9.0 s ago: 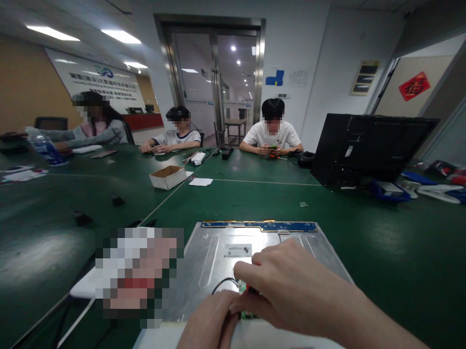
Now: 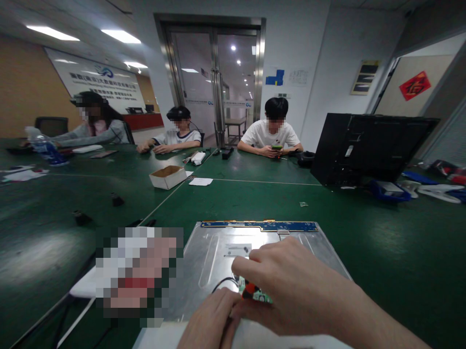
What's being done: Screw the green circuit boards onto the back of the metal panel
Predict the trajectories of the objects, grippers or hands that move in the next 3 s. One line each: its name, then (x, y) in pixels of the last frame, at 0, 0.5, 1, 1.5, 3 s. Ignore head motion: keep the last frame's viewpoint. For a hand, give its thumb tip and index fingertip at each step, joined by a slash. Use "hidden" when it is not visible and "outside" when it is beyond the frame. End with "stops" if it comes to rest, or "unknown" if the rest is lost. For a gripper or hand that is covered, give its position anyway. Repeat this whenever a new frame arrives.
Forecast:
right hand: (236, 308)/(247, 290) (241, 297)/(247, 285) (250, 305)/(245, 288) (244, 299)/(246, 289) (252, 304)/(242, 294)

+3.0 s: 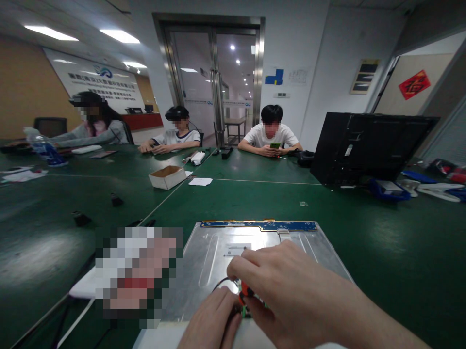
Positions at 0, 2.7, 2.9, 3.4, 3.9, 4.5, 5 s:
left hand: (241, 317)/(251, 293) (237, 315)/(244, 308) (237, 312)/(245, 304) (238, 312)/(239, 313) stops
right hand: (252, 304)/(242, 294) (246, 299)/(241, 291) (246, 302)/(242, 290) (243, 291)/(245, 283) (248, 295)/(244, 286) (242, 292)/(244, 282) (246, 296)/(244, 288)

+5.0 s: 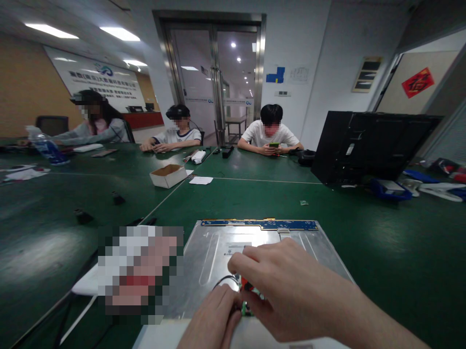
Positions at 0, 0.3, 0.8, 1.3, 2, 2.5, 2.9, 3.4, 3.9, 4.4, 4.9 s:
left hand: (236, 312)/(241, 310) (237, 312)/(242, 309) (237, 311)/(246, 305) (236, 309)/(248, 303) (235, 311)/(245, 308) (235, 306)/(249, 297) (236, 310)/(246, 308) (233, 307)/(241, 311) (236, 308)/(246, 301) (237, 309)/(245, 306) (236, 309)/(247, 299)
right hand: (246, 295)/(243, 287) (246, 295)/(243, 288) (237, 296)/(243, 283) (242, 290)/(243, 284) (242, 295)/(242, 287) (236, 299)/(243, 285) (250, 295)/(243, 289) (245, 295)/(244, 286) (242, 296)/(241, 288) (245, 293)/(243, 286) (239, 293)/(243, 282)

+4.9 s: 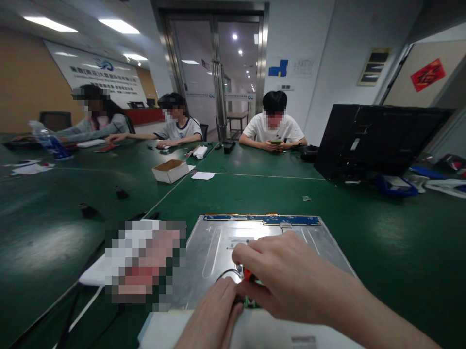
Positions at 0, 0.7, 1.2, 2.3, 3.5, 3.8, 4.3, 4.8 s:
orange and black screwdriver: (248, 274) (249, 277) (253, 267) (305, 226) (323, 234) (326, 232) (323, 235) (328, 222)
left hand: (238, 301)/(249, 291) (238, 302)/(248, 298) (239, 304)/(244, 307) (232, 287)/(237, 282) (258, 242)/(258, 244) (287, 259)/(288, 261) (295, 266)/(293, 264) (290, 263)/(292, 265)
right hand: (242, 286)/(246, 275) (247, 287)/(246, 279) (249, 277)/(248, 268) (297, 226)/(306, 226) (318, 230)/(318, 229) (322, 227)/(323, 227) (317, 230)/(319, 230) (320, 223)/(328, 215)

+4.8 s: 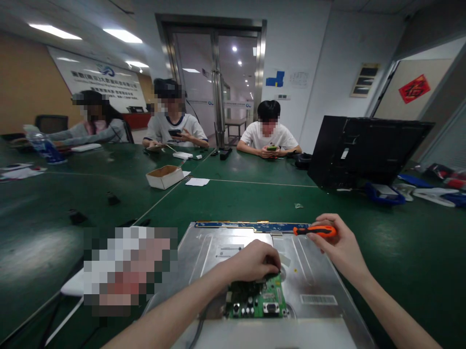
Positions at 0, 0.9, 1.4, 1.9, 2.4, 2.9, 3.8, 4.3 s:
orange and black screwdriver: (315, 231) (293, 236) (289, 236) (287, 238) (288, 240) (291, 242) stops
right hand: (306, 232)/(315, 224) (292, 244)/(289, 234) (289, 243)/(284, 235) (286, 245)/(283, 238) (287, 246)/(280, 239) (291, 248)/(284, 242) stops

